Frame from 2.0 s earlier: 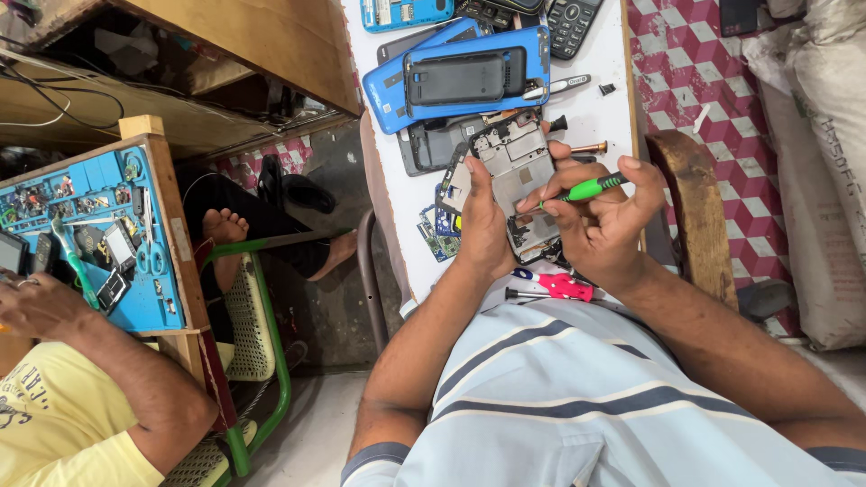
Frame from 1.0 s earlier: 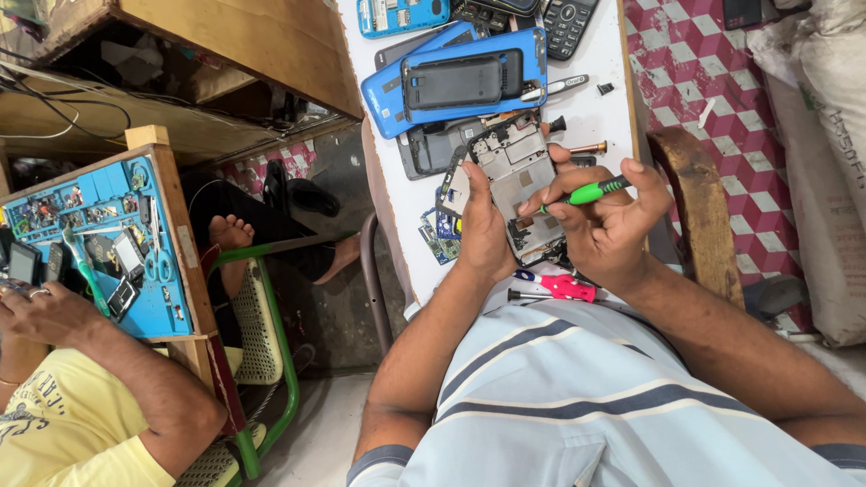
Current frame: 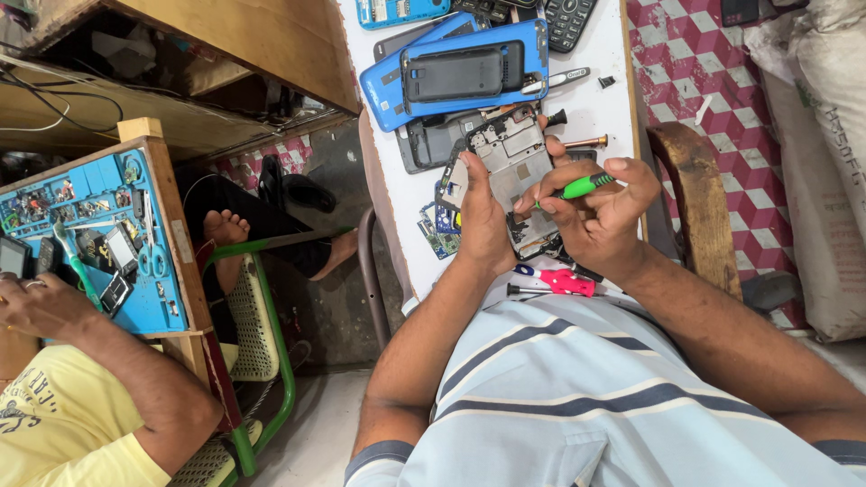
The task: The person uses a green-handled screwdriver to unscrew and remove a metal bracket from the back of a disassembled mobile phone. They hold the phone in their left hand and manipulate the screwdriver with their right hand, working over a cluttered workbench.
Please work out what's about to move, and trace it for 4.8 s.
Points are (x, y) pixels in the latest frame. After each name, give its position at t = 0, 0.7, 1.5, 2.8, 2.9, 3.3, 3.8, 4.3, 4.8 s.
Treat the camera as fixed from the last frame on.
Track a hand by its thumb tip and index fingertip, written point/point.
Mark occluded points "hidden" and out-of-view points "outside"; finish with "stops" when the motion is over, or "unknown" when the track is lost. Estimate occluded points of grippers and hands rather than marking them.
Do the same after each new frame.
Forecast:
right hand: (542, 202)/(593, 167) (558, 203)/(618, 160) (545, 205)/(595, 169) (560, 199)/(621, 159) (554, 204)/(610, 164) (543, 204)/(597, 175) (543, 205)/(594, 182) (545, 204)/(594, 181) (561, 210)/(620, 155)

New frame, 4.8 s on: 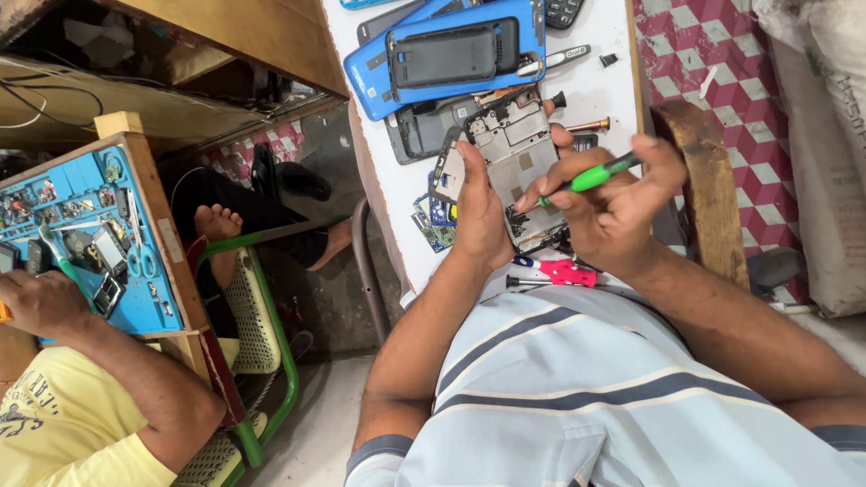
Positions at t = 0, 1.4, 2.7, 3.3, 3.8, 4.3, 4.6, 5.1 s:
right hand: (558, 200)/(619, 141) (540, 200)/(589, 170) (560, 203)/(620, 135) (556, 196)/(620, 154) (549, 190)/(603, 165) (551, 195)/(607, 154) (563, 188)/(624, 145) (545, 200)/(598, 164)

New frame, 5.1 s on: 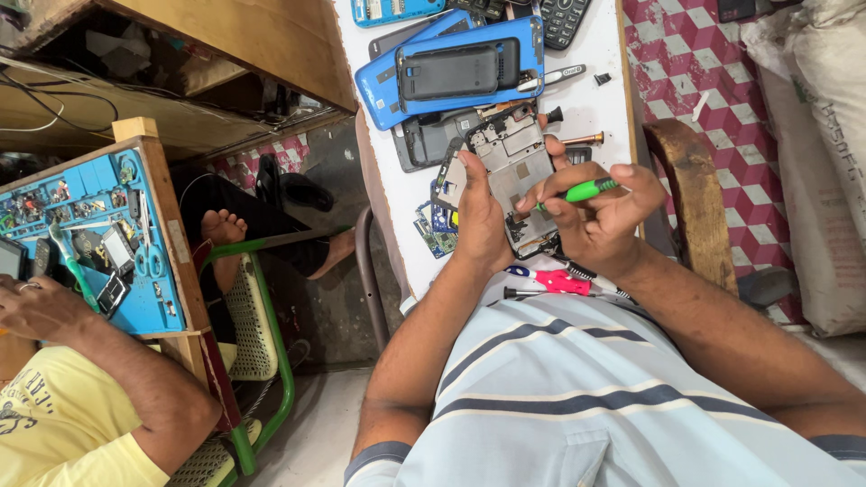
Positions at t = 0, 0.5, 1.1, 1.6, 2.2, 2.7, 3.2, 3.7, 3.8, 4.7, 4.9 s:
green-handled screwdriver: (575, 195) (585, 190) (575, 197) (578, 194) (578, 194) (577, 185) (579, 186) (573, 178) stops
right hand: (547, 205)/(598, 171) (562, 200)/(620, 160) (550, 205)/(602, 177) (548, 203)/(603, 173) (550, 206)/(606, 171) (551, 198)/(608, 158) (551, 195)/(609, 161) (550, 191)/(600, 153) (553, 190)/(612, 149) (554, 187)/(610, 152) (556, 190)/(600, 155)

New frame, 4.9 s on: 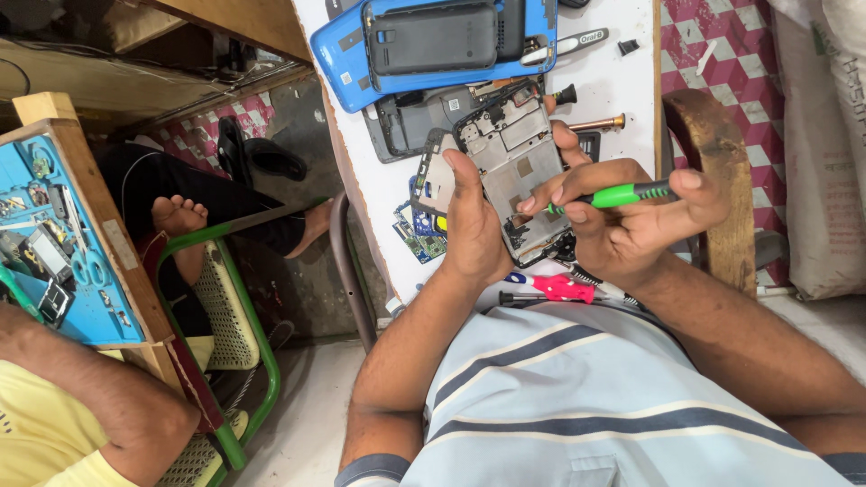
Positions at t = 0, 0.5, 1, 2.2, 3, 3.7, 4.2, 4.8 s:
left hand: (448, 154)/(529, 123) (437, 153)/(540, 119) (438, 151)/(540, 118) (434, 155)/(536, 114) (440, 155)/(529, 115) (441, 152)/(549, 112) (440, 154)/(543, 115) (440, 157)/(539, 117)
right hand: (572, 210)/(634, 180) (562, 214)/(587, 191) (576, 211)/(629, 184) (571, 205)/(629, 189) (580, 210)/(645, 167) (568, 215)/(588, 206) (578, 205)/(642, 181) (574, 194)/(637, 180)

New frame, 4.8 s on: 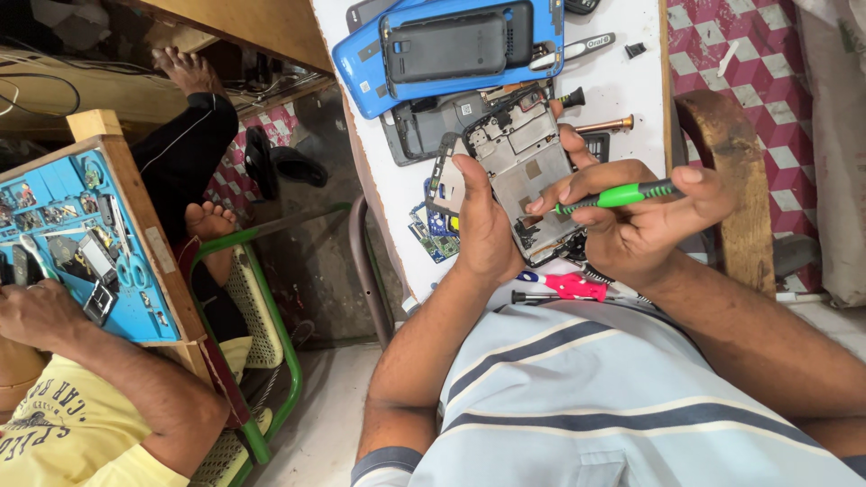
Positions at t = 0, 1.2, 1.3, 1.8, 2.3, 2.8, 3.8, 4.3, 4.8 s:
right hand: (580, 193)/(640, 178) (566, 211)/(606, 192) (574, 213)/(625, 188) (578, 207)/(642, 184) (570, 205)/(633, 185) (570, 206)/(632, 183) (566, 209)/(627, 204) (560, 211)/(598, 195) (561, 211)/(599, 195)

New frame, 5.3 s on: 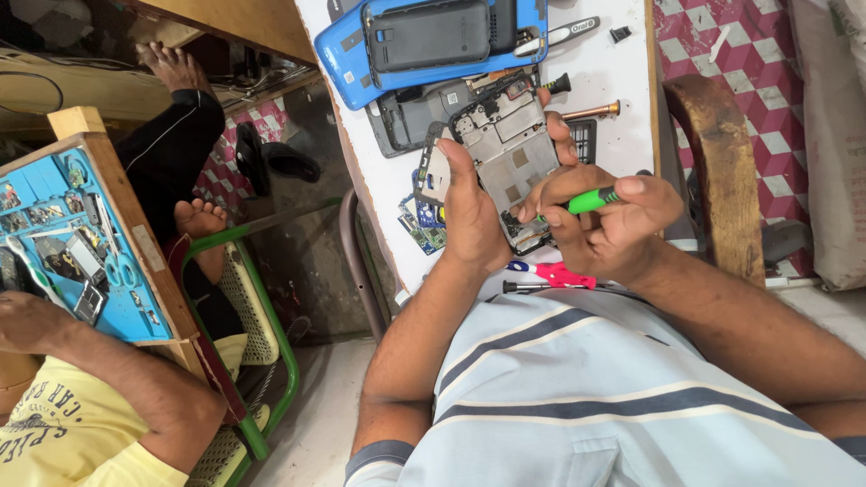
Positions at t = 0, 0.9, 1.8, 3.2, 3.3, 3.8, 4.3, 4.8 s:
green-handled screwdriver: (579, 204) (586, 198) (597, 189) (591, 190) (588, 192) stops
right hand: (544, 206)/(599, 193) (553, 203)/(603, 189) (574, 204)/(626, 160) (569, 203)/(621, 163) (565, 204)/(612, 171) (556, 202)/(610, 183) (562, 204)/(616, 175) (563, 204)/(618, 182)

